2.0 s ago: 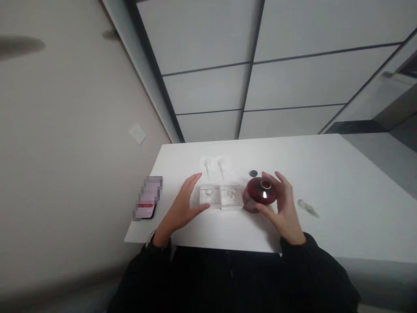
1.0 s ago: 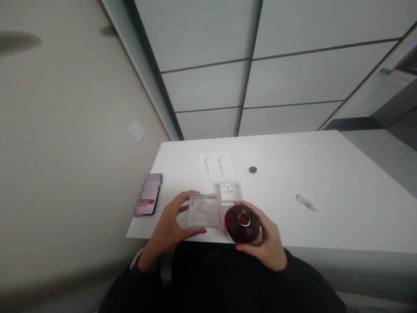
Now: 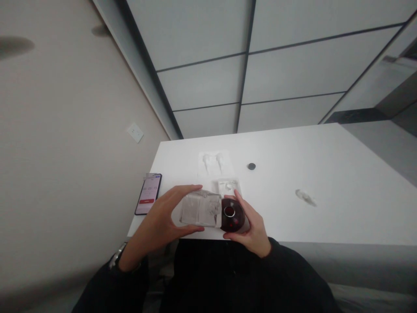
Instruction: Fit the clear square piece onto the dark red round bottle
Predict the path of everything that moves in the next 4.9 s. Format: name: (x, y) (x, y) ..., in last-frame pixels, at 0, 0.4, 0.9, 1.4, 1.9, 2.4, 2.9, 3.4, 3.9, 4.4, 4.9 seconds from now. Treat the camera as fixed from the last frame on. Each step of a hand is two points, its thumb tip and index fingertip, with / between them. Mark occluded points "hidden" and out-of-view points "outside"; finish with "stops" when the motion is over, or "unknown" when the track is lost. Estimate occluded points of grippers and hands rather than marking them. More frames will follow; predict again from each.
left hand: (203, 224)/(201, 188) (203, 224)/(206, 186) (202, 224)/(210, 186) (202, 224)/(212, 185) (200, 221)/(212, 187) stops

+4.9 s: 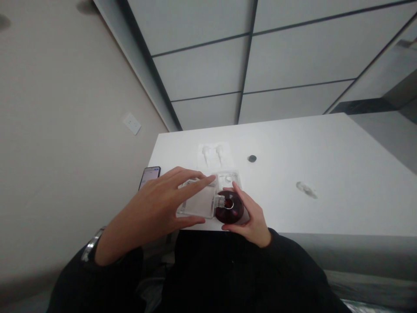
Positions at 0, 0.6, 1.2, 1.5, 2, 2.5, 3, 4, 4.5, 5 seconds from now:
left hand: (198, 212)/(214, 179) (200, 213)/(215, 180) (198, 214)/(214, 181) (200, 215)/(216, 182) (200, 215)/(216, 182) (202, 213)/(216, 188) (202, 214)/(219, 187) (205, 212)/(219, 189) (206, 215)/(219, 190) (206, 216)/(219, 189)

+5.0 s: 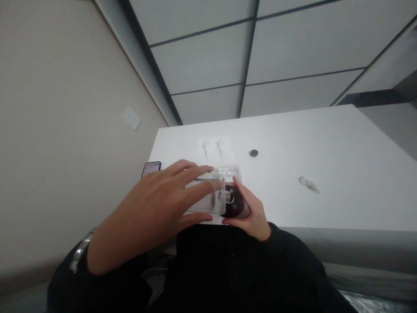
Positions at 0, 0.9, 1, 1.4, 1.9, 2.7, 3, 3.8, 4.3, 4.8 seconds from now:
clear square bottle: (205, 194) (208, 194) (208, 194) (210, 195) (212, 195) (217, 194) (217, 194) (221, 194) (223, 195) (209, 192)
left hand: (206, 211)/(219, 185) (209, 211)/(223, 184) (210, 211)/(224, 184) (210, 211)/(225, 186) (213, 213)/(229, 189) (220, 212)/(233, 192) (222, 211)/(234, 192) (225, 212)/(233, 195) (234, 217)/(238, 197) (220, 213)/(227, 189)

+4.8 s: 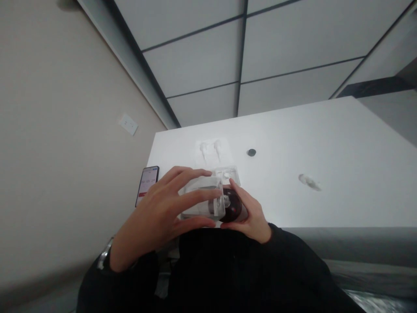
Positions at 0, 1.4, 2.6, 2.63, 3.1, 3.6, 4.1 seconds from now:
clear square bottle: (203, 197) (192, 194) (203, 197) (203, 197) (207, 199) (211, 199) (215, 198)
left hand: (215, 219)/(221, 193) (198, 220)/(185, 167) (216, 227)/(207, 163) (216, 227)/(208, 163) (220, 227)/(215, 164) (225, 229)/(223, 165) (229, 226)/(225, 167)

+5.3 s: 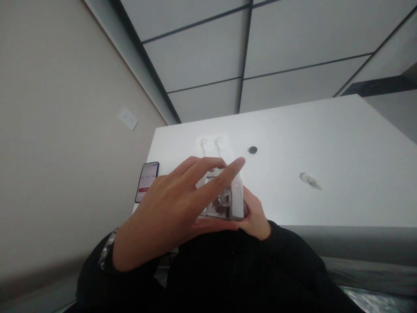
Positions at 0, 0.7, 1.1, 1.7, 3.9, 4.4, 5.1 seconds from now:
clear square bottle: (223, 196) (208, 193) (198, 193) (205, 196) (231, 193) (234, 194) (216, 192)
left hand: (235, 217)/(242, 164) (218, 222)/(204, 157) (207, 216)/(185, 164) (209, 224)/(193, 162) (238, 208)/(250, 164) (244, 209)/(253, 165) (219, 214)/(220, 156)
right hand: (218, 222)/(224, 179) (218, 226)/(232, 174) stops

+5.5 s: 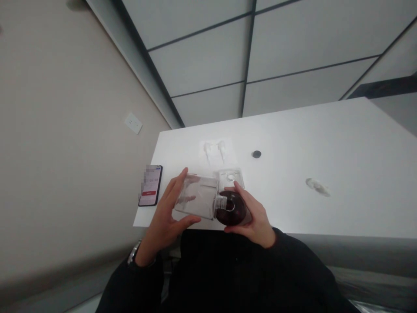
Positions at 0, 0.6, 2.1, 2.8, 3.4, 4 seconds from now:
clear square bottle: (197, 197) (208, 201) (236, 206) (213, 198) (189, 181) (197, 180)
dark red round bottle: (233, 209) (236, 209) hidden (235, 208) (231, 210) (247, 210)
left hand: (201, 217)/(186, 169) (209, 224)/(203, 166) (232, 219)/(259, 174) (217, 216)/(221, 162) (193, 196)/(183, 171) (200, 192)/(189, 168)

